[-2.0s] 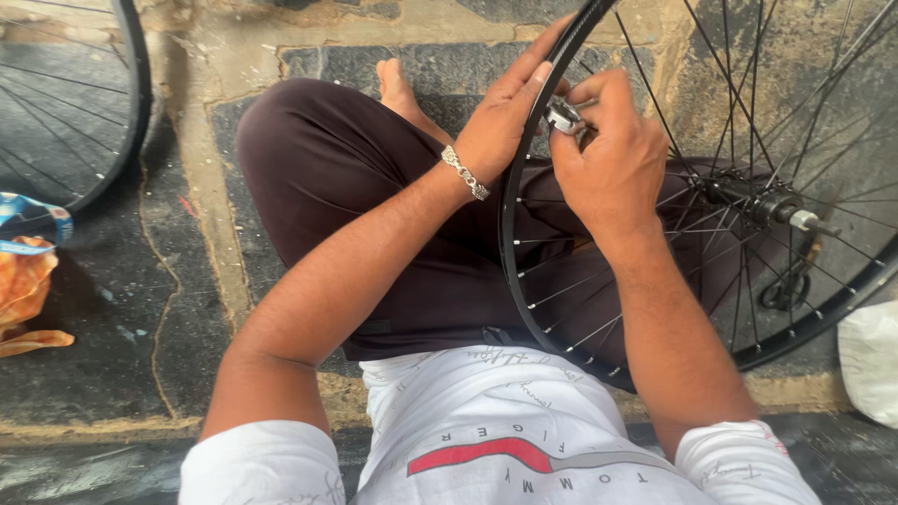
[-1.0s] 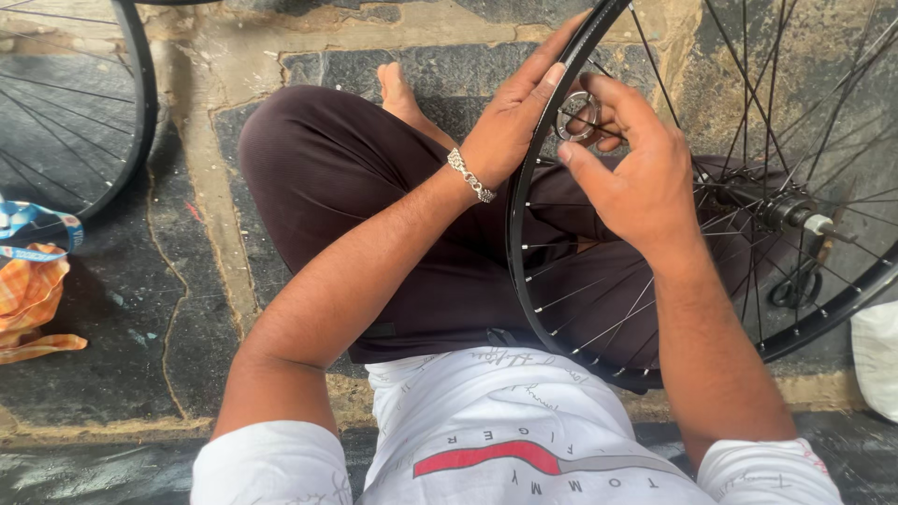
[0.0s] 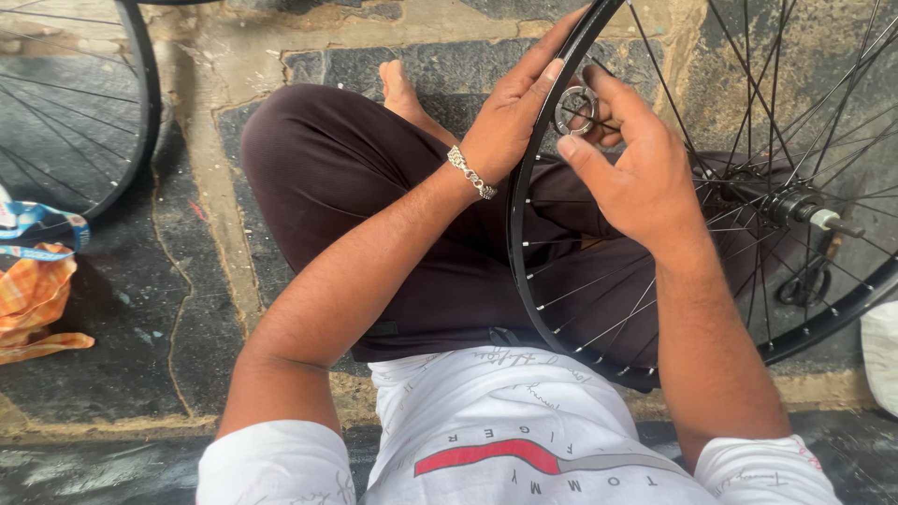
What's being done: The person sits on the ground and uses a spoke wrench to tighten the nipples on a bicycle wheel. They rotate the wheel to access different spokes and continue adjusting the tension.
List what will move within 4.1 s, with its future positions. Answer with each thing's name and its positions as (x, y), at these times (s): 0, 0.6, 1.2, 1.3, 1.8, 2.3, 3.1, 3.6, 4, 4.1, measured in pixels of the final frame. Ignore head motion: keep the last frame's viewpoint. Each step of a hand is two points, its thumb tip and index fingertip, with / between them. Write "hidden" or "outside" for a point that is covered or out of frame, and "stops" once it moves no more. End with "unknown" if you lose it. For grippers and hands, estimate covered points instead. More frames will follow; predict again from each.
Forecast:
round silver spoke wrench: (577, 111) (576, 108) (579, 106) (574, 108) (582, 116) (577, 111) (574, 108) (577, 97) (604, 93) (597, 95)
right hand: (563, 145)/(585, 83) (568, 121)/(610, 105) (571, 128)/(592, 97) (569, 140)/(582, 116) (579, 109)/(607, 80) (567, 130)/(591, 118) (565, 135)/(584, 91) (584, 123)/(589, 90) (615, 111)/(608, 80) (609, 112)/(603, 81)

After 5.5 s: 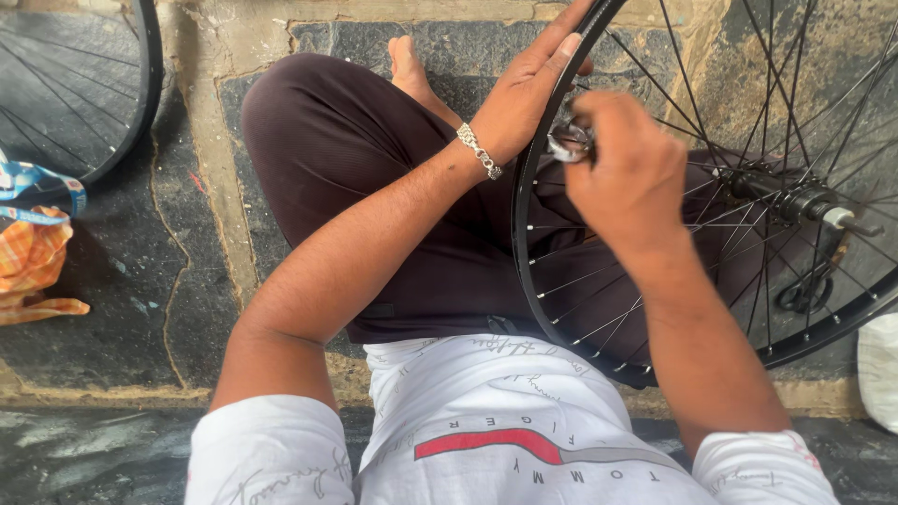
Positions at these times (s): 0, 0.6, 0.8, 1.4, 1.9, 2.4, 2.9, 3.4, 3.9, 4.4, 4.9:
right hand: (571, 125)/(581, 104) (563, 146)/(588, 133) (570, 133)/(583, 123) (547, 179)/(574, 125) (552, 160)/(580, 122) (563, 178)/(579, 161) (558, 169)/(585, 134) (566, 131)/(576, 121) (562, 173)/(579, 156) (572, 185)/(584, 155) (570, 147)/(579, 130)

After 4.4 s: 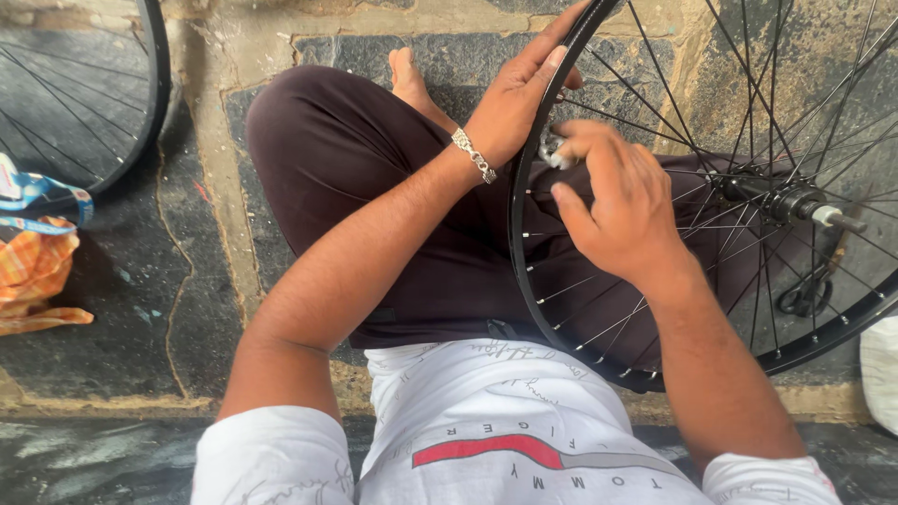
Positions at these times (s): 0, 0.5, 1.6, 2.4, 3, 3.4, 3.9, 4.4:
round silver spoke wrench: (556, 150) (553, 153) (561, 148) (554, 142) (552, 142) (550, 149) (550, 150) (587, 103)
left hand: (567, 56)/(581, 10) (564, 60)/(578, 11) (566, 58)/(581, 7) (563, 50)/(575, 1) (563, 47)/outside (565, 51)/outside (563, 48)/outside (565, 97)/(556, 50)
right hand: (563, 189)/(573, 159) (562, 152)/(570, 135) (555, 182)/(568, 146) (553, 171)/(576, 137) (556, 133)/(573, 133) (545, 170)/(565, 154) (558, 142)/(568, 133) (602, 91)/(605, 77)

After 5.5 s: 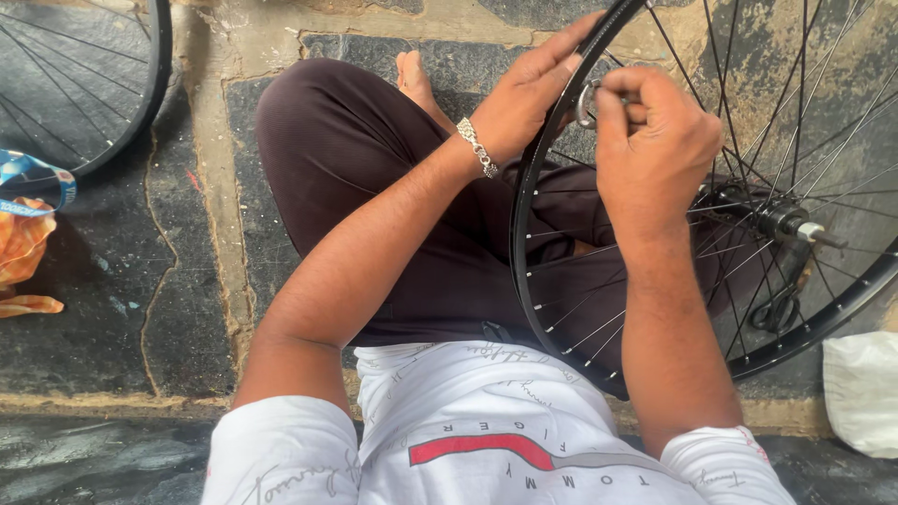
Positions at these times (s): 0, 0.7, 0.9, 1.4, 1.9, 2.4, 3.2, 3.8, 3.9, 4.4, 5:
round silver spoke wrench: (589, 105) (589, 100) (592, 108) (593, 118) (597, 130) (598, 124) (589, 128) (590, 132) (587, 133) (595, 126) (588, 125)
left hand: (582, 59)/(602, 8) (585, 63)/(602, 9) (587, 64)/(605, 9) (587, 69)/(608, 8) (585, 79)/(606, 21) (583, 82)/(600, 28) (582, 84)/(601, 29) (583, 85)/(601, 31) (581, 86)/(600, 31) stops
right hand: (611, 93)/(610, 92) (597, 101)/(585, 90) (613, 101)/(583, 93) (582, 127)/(589, 110) (591, 128)/(616, 120) (584, 158)/(599, 126) (597, 155)/(606, 132) (589, 137)/(598, 112) (588, 142)/(594, 123) (595, 147)/(609, 133) (584, 152)/(599, 130)

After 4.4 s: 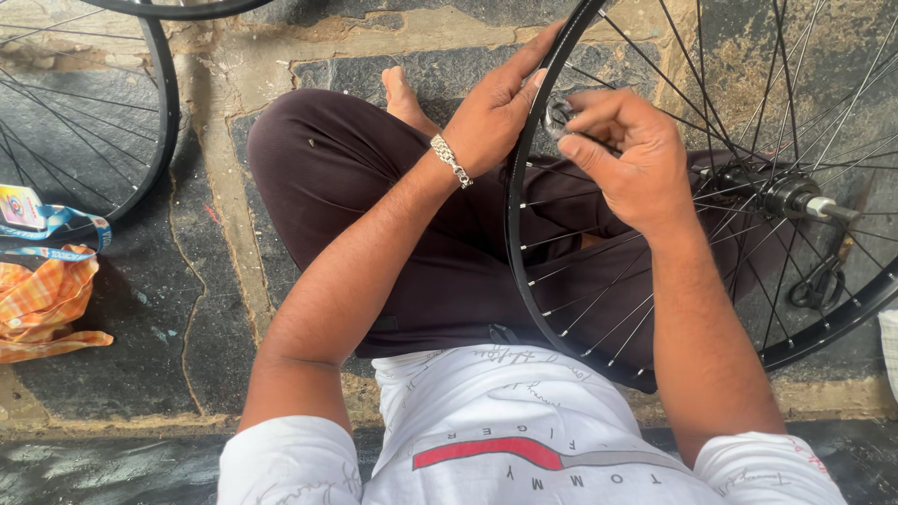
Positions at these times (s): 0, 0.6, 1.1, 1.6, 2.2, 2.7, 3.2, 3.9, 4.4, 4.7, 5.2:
black spoked bicycle wheel: (773, 189) (772, 186) (769, 188) (772, 188) (769, 186) (766, 184) (766, 187) (762, 186) (750, 184) stops
round silver spoke wrench: (558, 118) (558, 116) (556, 122) (560, 118) (554, 129) (549, 128) (550, 131) (549, 125) (569, 98) (529, 157) (529, 165)
right hand: (561, 139)/(574, 123) (557, 145)/(570, 119) (548, 145)/(584, 120) (550, 148)/(559, 116) (567, 139)/(561, 125) (565, 133)/(569, 142) (550, 140)/(548, 115) (551, 135)/(546, 117) (583, 101)/(587, 87) (540, 160)/(544, 148) (537, 149)/(533, 151)

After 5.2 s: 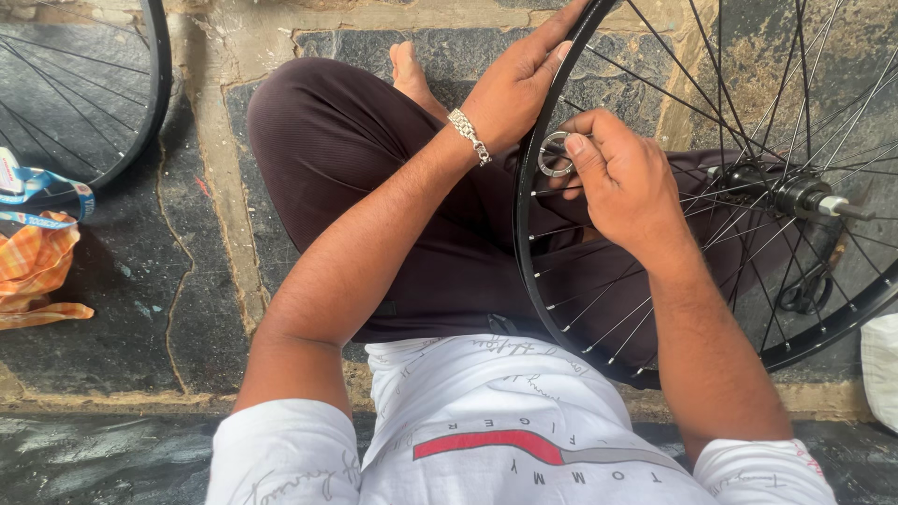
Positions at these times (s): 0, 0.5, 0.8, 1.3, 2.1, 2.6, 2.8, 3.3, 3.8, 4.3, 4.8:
right hand: (568, 136)/(561, 138) (578, 139)/(569, 136) (557, 166)/(585, 148) (567, 167)/(573, 124) (564, 176)/(577, 163) (561, 168)/(584, 153) (555, 178)/(567, 166) (573, 175)/(572, 163) (555, 167)/(568, 156) (561, 168)/(586, 153) (574, 190)/(581, 156)

